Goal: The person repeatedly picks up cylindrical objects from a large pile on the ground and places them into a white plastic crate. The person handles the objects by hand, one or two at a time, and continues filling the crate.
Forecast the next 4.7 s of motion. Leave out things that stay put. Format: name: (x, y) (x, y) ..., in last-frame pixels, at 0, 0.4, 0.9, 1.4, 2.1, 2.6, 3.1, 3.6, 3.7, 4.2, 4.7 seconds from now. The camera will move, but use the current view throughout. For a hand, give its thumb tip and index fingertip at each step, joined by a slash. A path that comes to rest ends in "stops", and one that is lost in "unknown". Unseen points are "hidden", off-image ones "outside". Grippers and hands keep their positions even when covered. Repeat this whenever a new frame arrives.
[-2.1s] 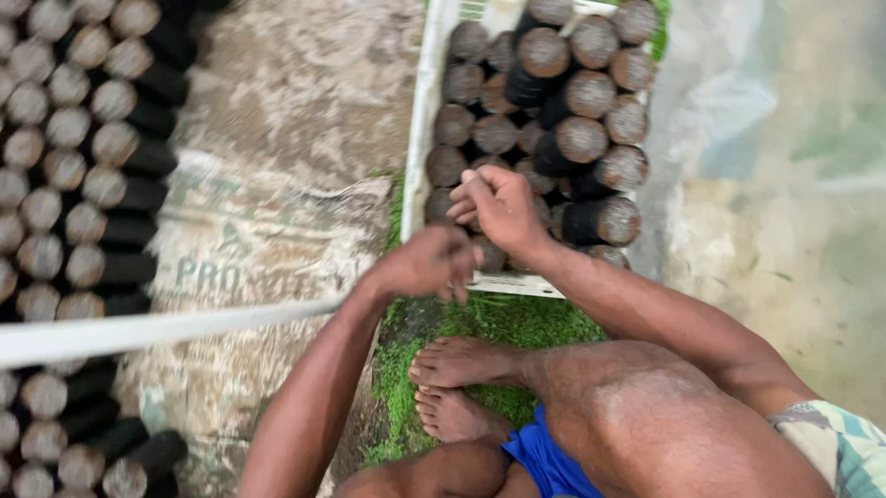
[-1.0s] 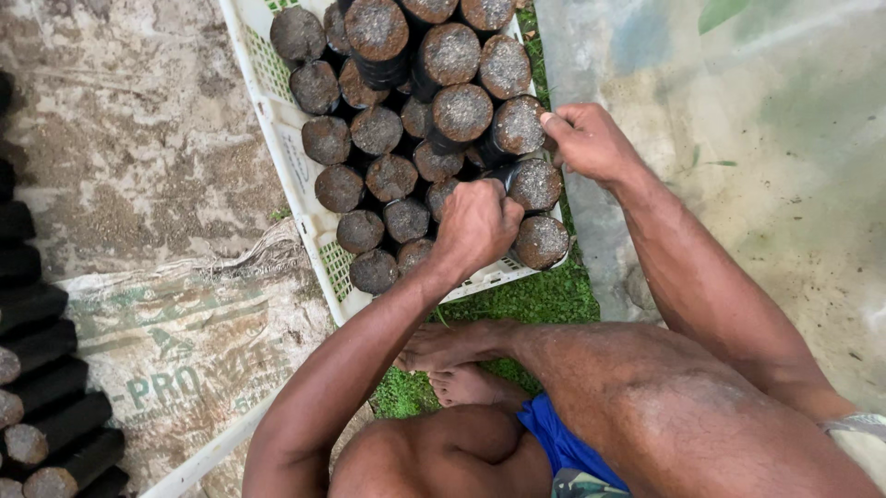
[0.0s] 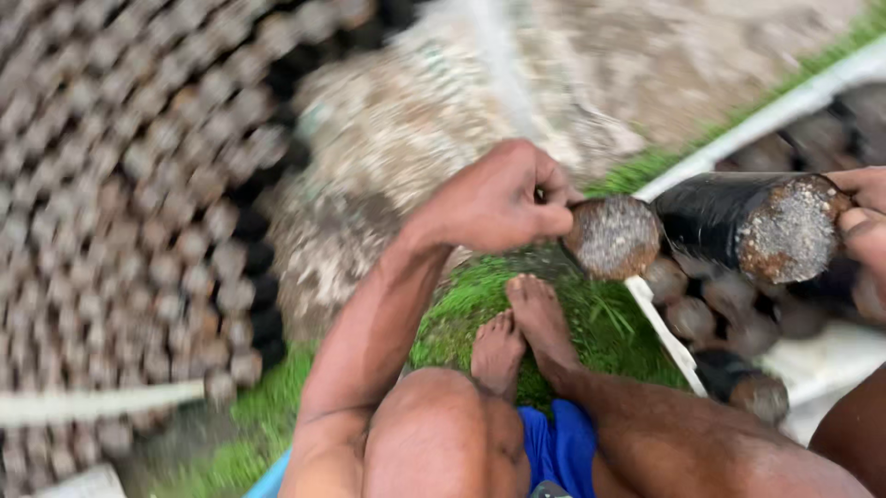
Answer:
soil-filled black bag: (613, 238) (312, 206) (263, 223) (257, 222) (253, 181) (262, 167) (263, 164) (262, 168) (268, 170) hidden hidden
soil-filled black bag: (789, 230) (349, 121) (249, 194) (241, 194) (239, 194) (232, 184) (223, 175) (212, 185) stops
left hand: (554, 222)/(544, 229) (318, 212)/(321, 229) (283, 241)/(292, 250) (278, 240)/(284, 248) (272, 201)/(279, 211) (247, 178)/(255, 207) (243, 175)/(256, 200) (232, 205)/(272, 214) (234, 206)/(271, 215) (247, 88)/(242, 91) (885, 172)/(872, 157)
right hand: (838, 214)/(807, 180) (374, 76)/(378, 76) (250, 174)/(261, 170) (259, 178)/(269, 186) (306, 193)/(289, 163) (290, 194)/(294, 159) (285, 194)/(295, 151) (287, 196)/(288, 167) (294, 197)/(297, 166) (371, 185)/(370, 180) (882, 214)/(850, 218)

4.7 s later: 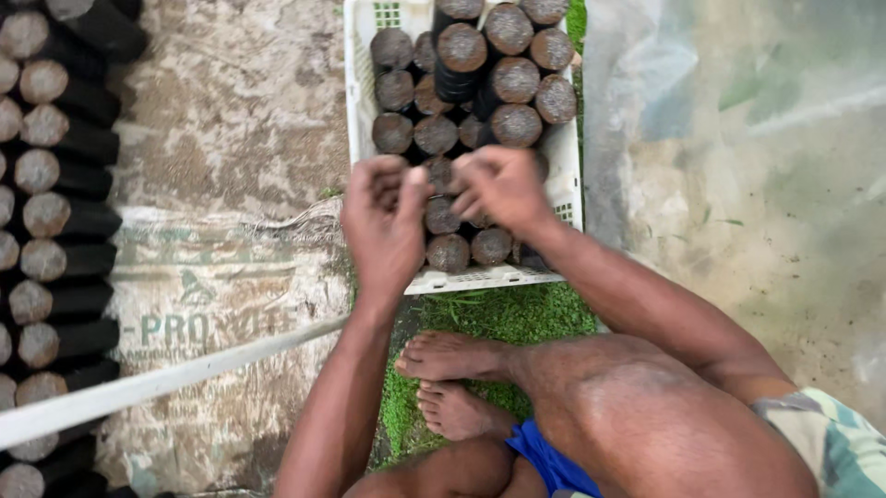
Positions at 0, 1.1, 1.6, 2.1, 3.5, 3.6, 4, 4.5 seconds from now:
soil-filled black bag: (555, 98) (570, 88) (434, 142) (402, 217) outside outside outside outside
soil-filled black bag: (461, 4) (461, 4) (461, 4) (496, 27) outside outside outside outside
left hand: (419, 174)/(405, 169) (522, 113)/(478, 108) (422, 141)/(428, 135) (387, 218)/(384, 198) outside outside outside outside
right hand: (461, 162)/(456, 176) (596, 104)/(587, 138) (508, 35)/(523, 45) (508, 20)/(522, 24) outside outside outside outside

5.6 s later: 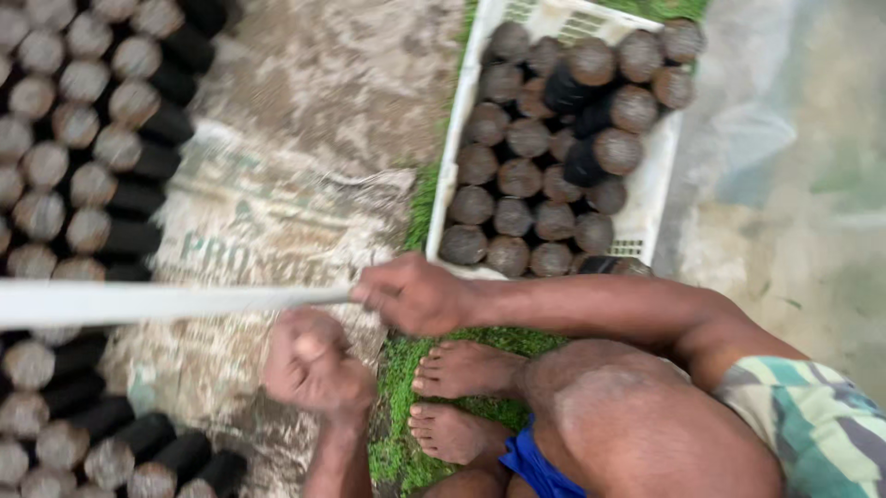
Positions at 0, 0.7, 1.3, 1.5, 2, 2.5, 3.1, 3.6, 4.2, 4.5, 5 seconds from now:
soil-filled black bag: (673, 87) (673, 87) (739, 34) (736, 8) (606, 53) (538, 96) (393, 341) outside outside outside outside
soil-filled black bag: (633, 108) (633, 108) (633, 108) (633, 108) (633, 108) (644, 82) (499, 193) outside outside outside outside
left hand: (306, 334)/(333, 340) (563, 48)/(554, 71) (609, 39)/(580, 65) (661, 27)/(602, 45) (610, 47)/(585, 65) (540, 93)/(517, 97) (381, 359)/(377, 297) outside outside outside outside
right hand: (362, 296)/(377, 306) (669, 95)/(653, 110) (728, 58)/(712, 79) (738, 43)/(719, 69) (684, 80)/(673, 105) (656, 99)/(653, 116) (419, 294)/(429, 296) outside outside outside outside

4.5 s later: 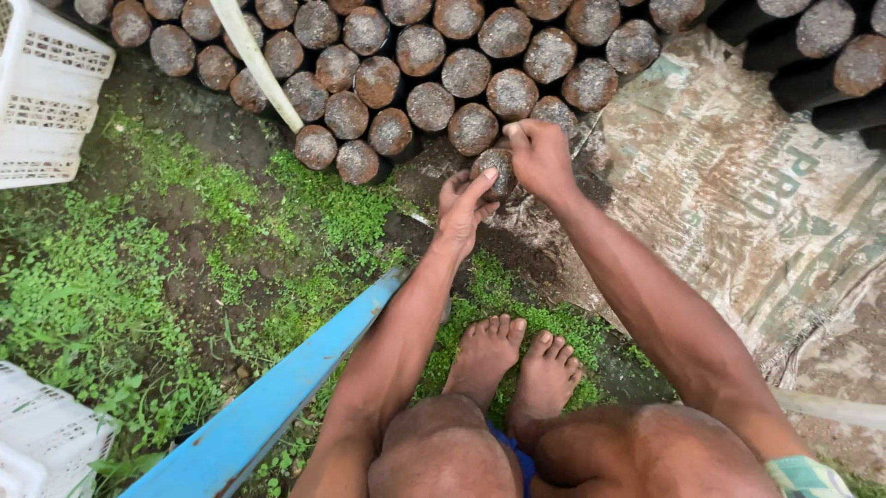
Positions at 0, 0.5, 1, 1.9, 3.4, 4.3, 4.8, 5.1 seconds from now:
soil-filled black bag: (494, 172) (521, 146) (516, 105) stops
soil-filled black bag: outside outside outside outside outside (715, 441) (559, 261) (467, 158)
soil-filled black bag: outside outside outside outside outside outside (831, 401) (572, 161)
left hand: (488, 176)/(470, 172) (512, 151)/(509, 151) (521, 156)/(497, 158) outside outside outside/(821, 476) (574, 274)/(570, 237) (467, 164)/(452, 151)
right hand: (514, 129)/(511, 134) (521, 179)/(542, 150) (534, 183)/(545, 156) outside outside outside (816, 420)/(799, 437) (606, 180)/(599, 204)

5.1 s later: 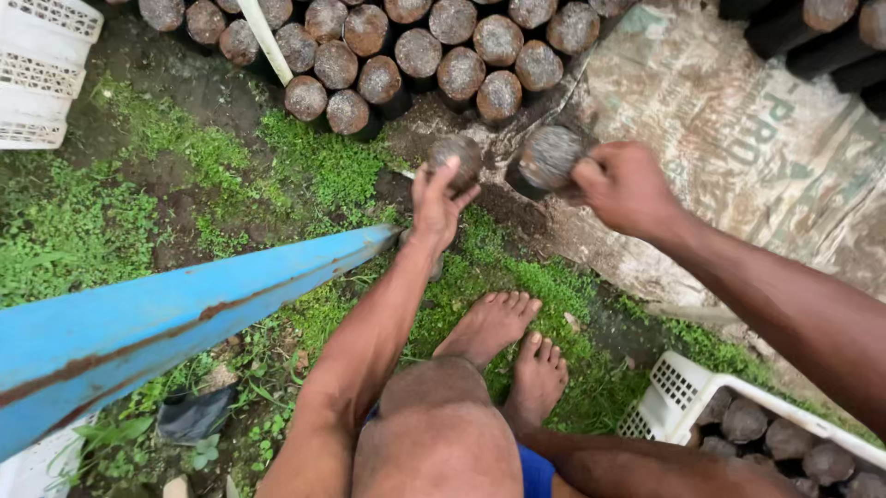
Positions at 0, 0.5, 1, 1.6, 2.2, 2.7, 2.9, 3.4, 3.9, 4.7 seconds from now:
soil-filled black bag: (454, 160) (403, 106) (414, 114) (403, 102) stops
soil-filled black bag: (552, 156) (468, 146) (453, 134) (445, 125) stops
soil-filled black bag: outside outside outside outside outside outside outside outside outside (389, 162)
soil-filled black bag: outside outside outside outside outside outside outside outside outside (532, 241)
left hand: (453, 164)/(440, 154) (399, 110)/(404, 123) (415, 108)/(406, 135) (419, 169)/(404, 149) (644, 303)/(623, 279) outside outside outside outside (392, 187)/(402, 192)
right hand: (583, 169)/(579, 193) (496, 159)/(495, 178) (470, 138)/(475, 155) (520, 174)/(518, 193) (723, 428)/(729, 414) outside outside outside (702, 452)/(666, 448) (566, 241)/(557, 250)

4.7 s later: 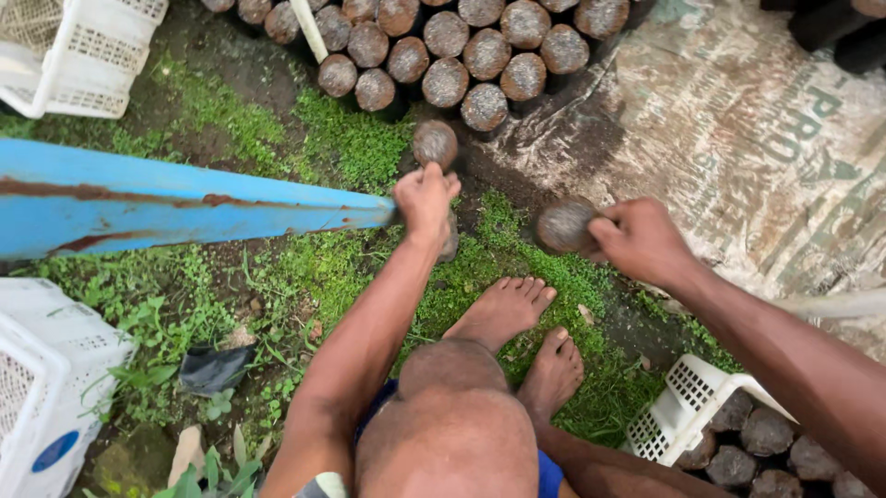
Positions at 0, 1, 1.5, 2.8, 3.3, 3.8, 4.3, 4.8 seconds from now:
soil-filled black bag: (435, 144) (402, 113) (420, 104) stops
soil-filled black bag: (565, 225) (439, 135) (460, 129) stops
soil-filled black bag: hidden hidden hidden outside outside (610, 407) (645, 201) outside
left hand: (435, 168)/(444, 173) (405, 114)/(399, 140) (422, 105)/(427, 129) outside outside (730, 456)/(715, 433) (674, 201)/(656, 213) outside/(724, 9)
right hand: (598, 225)/(589, 235) (454, 140)/(464, 157) (469, 149)/(486, 178) outside outside (777, 494)/outside (750, 434)/(739, 436) (749, 440)/(743, 446)

